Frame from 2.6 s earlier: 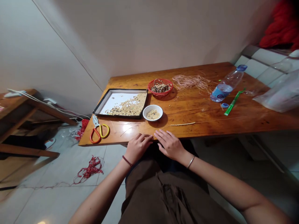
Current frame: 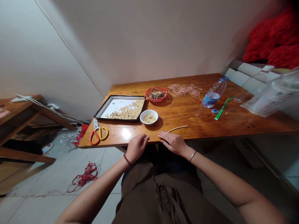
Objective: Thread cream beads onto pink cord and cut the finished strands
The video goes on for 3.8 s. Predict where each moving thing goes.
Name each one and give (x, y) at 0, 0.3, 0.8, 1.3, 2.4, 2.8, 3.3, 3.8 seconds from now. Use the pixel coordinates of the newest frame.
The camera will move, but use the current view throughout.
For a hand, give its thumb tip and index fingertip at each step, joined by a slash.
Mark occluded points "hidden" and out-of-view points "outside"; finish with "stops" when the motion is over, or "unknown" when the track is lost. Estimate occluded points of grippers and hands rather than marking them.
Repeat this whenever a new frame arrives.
red and yellow handled scissors: (98, 131) (98, 131) (98, 131) (98, 131) (98, 129) (96, 130) (108, 123) (160, 122)
left hand: (149, 138)/(148, 142) (142, 137)/(140, 140) (121, 135)/(119, 138) (97, 139)/(95, 142) (105, 133)/(97, 134) (100, 133)/(91, 133) (114, 129)/(110, 131) (160, 131)/(155, 129)
right hand: (162, 141)/(157, 136) (162, 138)/(159, 137) (163, 136)/(159, 134) (161, 135)/(159, 134) (158, 133)/(156, 133) (158, 133)/(156, 132) (159, 130)/(156, 129) (163, 127)/(159, 129)

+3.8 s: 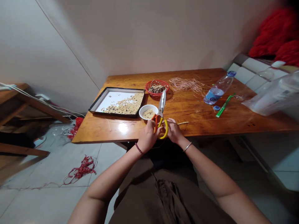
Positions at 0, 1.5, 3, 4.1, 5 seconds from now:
red and yellow handled scissors: (161, 119) (212, 135) (170, 159) (172, 158) (165, 157)
left hand: (160, 128)/(156, 126) (158, 147)/(158, 152) (154, 147)/(154, 146) (150, 145)/(150, 145) (152, 146)/(152, 148)
right hand: (164, 124)/(159, 126) (194, 142)/(191, 138) (167, 154)/(172, 169) (169, 151)/(173, 167) (163, 151)/(164, 166)

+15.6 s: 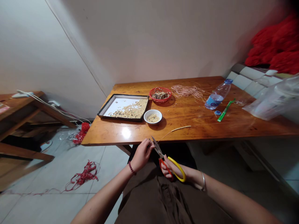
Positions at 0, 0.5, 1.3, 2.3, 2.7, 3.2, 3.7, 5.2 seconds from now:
red and yellow handled scissors: (165, 159) (165, 159) (160, 153) (178, 113) (182, 105) stops
pink cord strung with cream beads: (179, 128) (179, 129) (179, 127) (179, 127) (177, 122) (174, 123) (172, 122) (173, 119)
left hand: (154, 145)/(153, 149) (152, 143)/(152, 146) (55, 59)/(59, 59) (175, 151)/(172, 145) (170, 144)/(172, 153) (160, 136)/(163, 141) (149, 128)/(151, 127) (146, 128)/(147, 129)
right hand: (164, 154)/(165, 168) (164, 151)/(166, 167) (161, 152)/(153, 163) unknown

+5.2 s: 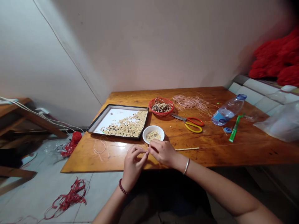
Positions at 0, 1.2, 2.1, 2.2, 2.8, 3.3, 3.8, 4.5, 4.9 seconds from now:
pink cord strung with cream beads: (185, 149) hidden (181, 147) (181, 147) (180, 148) (180, 149) (180, 150) (188, 145) (187, 145)
left hand: (148, 154)/(148, 154) (181, 161)/(181, 158) (154, 131)/(152, 133) (154, 131)/(153, 133) (154, 133)/(152, 135) (152, 133)/(152, 135) (160, 132)/(160, 132) (148, 131)/(148, 134) (152, 142)/(152, 143)
right hand: (149, 149)/(150, 151) (171, 116)/(171, 122) (162, 123)/(162, 124) (161, 125)/(160, 126) (161, 123)/(161, 126) (164, 122)/(163, 128) (158, 129)/(160, 132) (159, 132)/(160, 135) (161, 127)/(161, 130)

